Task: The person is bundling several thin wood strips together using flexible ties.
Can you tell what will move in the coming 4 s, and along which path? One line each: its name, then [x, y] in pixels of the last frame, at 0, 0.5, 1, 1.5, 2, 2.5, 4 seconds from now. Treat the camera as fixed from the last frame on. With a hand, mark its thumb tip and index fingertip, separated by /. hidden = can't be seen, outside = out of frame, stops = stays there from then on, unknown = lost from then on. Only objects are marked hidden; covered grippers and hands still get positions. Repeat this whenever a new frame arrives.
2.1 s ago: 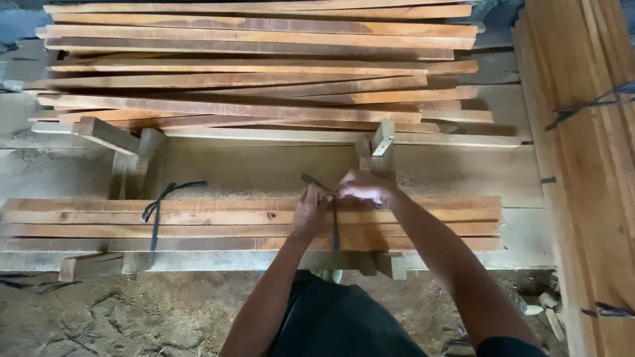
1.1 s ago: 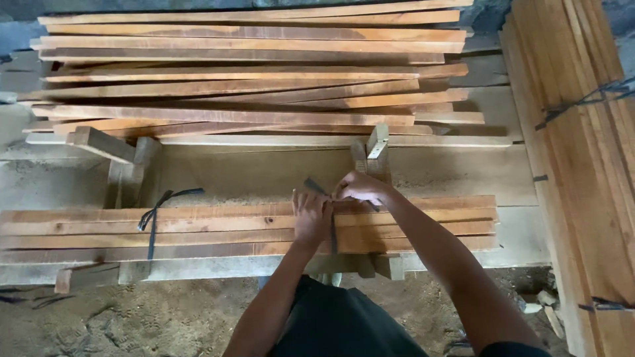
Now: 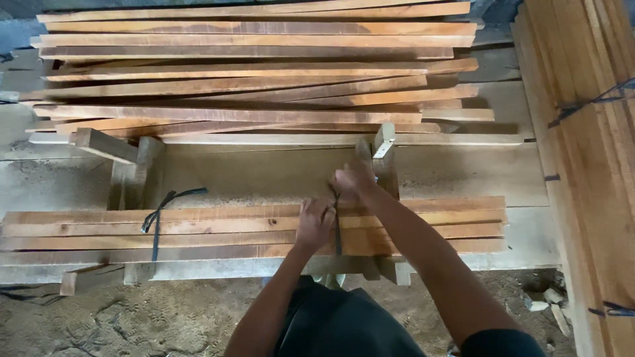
black flexible tie: [336, 200] [335, 207] [322, 225] [315, 228] [314, 228] [301, 227] [294, 246]
left hand: [335, 209]/[330, 215] [329, 210]/[331, 209] [324, 198]/[317, 203] [318, 196]/[311, 204] [322, 199]/[313, 199] [309, 192]/[305, 189] [196, 240]/[200, 218]
right hand: [345, 169]/[348, 170] [343, 168]/[349, 167] [343, 189]/[326, 185] [338, 192]/[322, 183] [324, 198]/[322, 184] [317, 193]/[317, 190] [339, 243]/[331, 221]

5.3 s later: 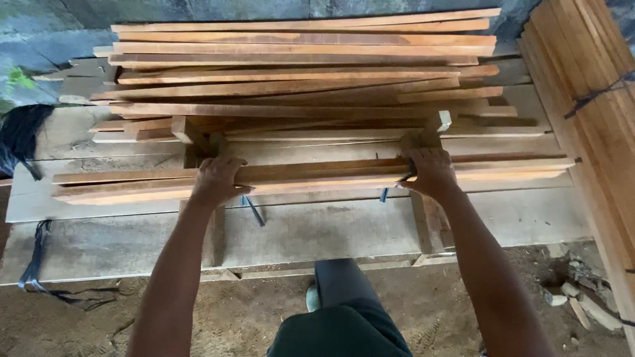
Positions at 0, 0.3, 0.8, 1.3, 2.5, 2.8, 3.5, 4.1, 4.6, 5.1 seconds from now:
left hand: [251, 190]/[244, 162] [267, 186]/[257, 161] [311, 184]/[292, 167] [308, 183]/[290, 165] [340, 177]/[338, 156] [341, 184]/[334, 162] [361, 184]/[360, 161] [372, 183]/[374, 161] [373, 185]/[375, 162] [329, 184]/[330, 165]
right hand: [401, 183]/[408, 152] [384, 182]/[393, 161] [346, 181]/[366, 165] [347, 178]/[365, 161] [363, 174]/[366, 157] [420, 177]/[419, 157] [489, 180]/[491, 160] [492, 178]/[496, 160] [425, 183]/[430, 161] [408, 183]/[419, 165]

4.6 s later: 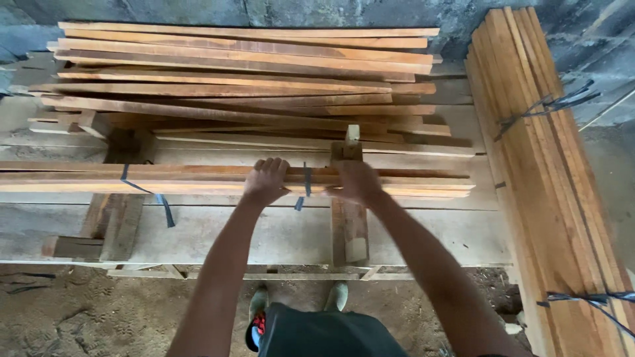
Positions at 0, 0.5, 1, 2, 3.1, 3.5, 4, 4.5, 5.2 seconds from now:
tied bundle of wood strips: [213, 179] [216, 178] [237, 178] [225, 173] [201, 178] [185, 180] [203, 181] [199, 176] [203, 173]
left hand: [284, 191]/[283, 169] [240, 188]/[242, 168] [198, 188]/[193, 165] [191, 182]/[187, 161] [62, 188]/[41, 156] [56, 187]/[29, 158] outside [13, 164]/[34, 161] [10, 160]/[30, 159]
right hand: [331, 193]/[340, 172] [309, 192]/[324, 174] [283, 191]/[295, 163] [256, 183]/[265, 160] [162, 185]/[171, 164] [160, 185]/[167, 167] [156, 189]/[164, 165] [83, 189]/[108, 159] [87, 183]/[106, 153]

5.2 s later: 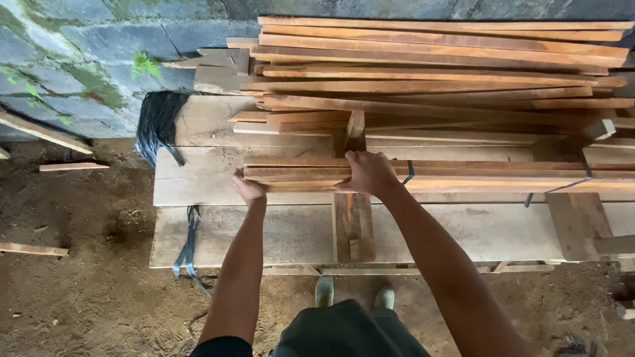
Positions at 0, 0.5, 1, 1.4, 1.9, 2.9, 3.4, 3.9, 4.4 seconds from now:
tied bundle of wood strips: [493, 177] [490, 176] [491, 174] [493, 176] [497, 179] [479, 179] [477, 179] stops
left hand: [235, 168]/[241, 166] [239, 169]/[244, 164] [234, 155]/[251, 160] [250, 155]/[254, 161] [338, 167]/[327, 165] [413, 190]/[402, 164] [415, 189]/[413, 163] stops
right hand: [339, 189]/[351, 159] [338, 190]/[352, 161] [334, 188]/[353, 159] [344, 180]/[355, 163] [340, 186]/[350, 159] [486, 191]/[492, 172] [510, 191]/[518, 173] [509, 190]/[518, 172] [506, 189]/[515, 170]

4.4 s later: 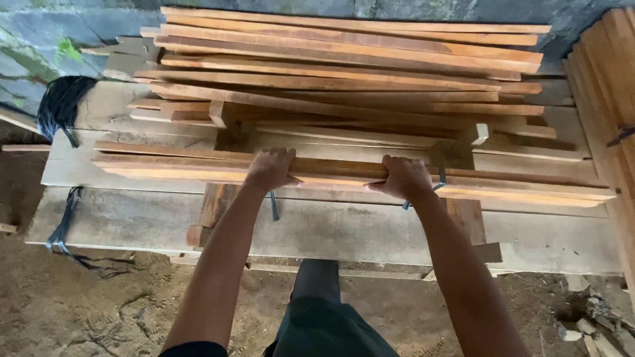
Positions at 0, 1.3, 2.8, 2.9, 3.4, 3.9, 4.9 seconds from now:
tied bundle of wood strips: [347, 175] [342, 172] [344, 181] [345, 178] [342, 185] [344, 160] [353, 161]
left hand: [296, 182]/[290, 157] [296, 170]/[297, 150] [274, 191]/[293, 166] [274, 192]/[294, 165] [267, 195]/[290, 175] [271, 158]/[278, 144] [292, 171]/[291, 143]
right hand: [371, 188]/[387, 170] [366, 181]/[380, 153] [401, 201]/[395, 167] [402, 199]/[395, 166] [408, 202]/[398, 178] [409, 172]/[411, 148] [389, 175]/[400, 153]

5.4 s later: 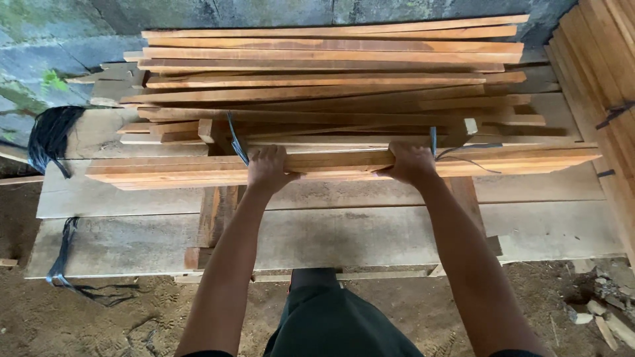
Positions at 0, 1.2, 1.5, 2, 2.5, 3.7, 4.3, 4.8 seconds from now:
tied bundle of wood strips: [343, 165] [341, 165] [337, 164] [336, 178] [336, 177] [335, 171] [330, 175] [330, 175]
left hand: [298, 178]/[282, 158] [310, 178]/[291, 159] [311, 178]/[291, 158] [311, 192]/[289, 170] [312, 184]/[289, 166] [300, 161]/[294, 151] [296, 158]/[294, 150] [294, 167]/[298, 150]
right hand: [376, 176]/[392, 156] [371, 176]/[389, 161] [368, 178]/[389, 161] [373, 188]/[388, 173] [370, 180]/[390, 166] [363, 159]/[373, 152] [364, 161]/[374, 148] [368, 157]/[375, 152]

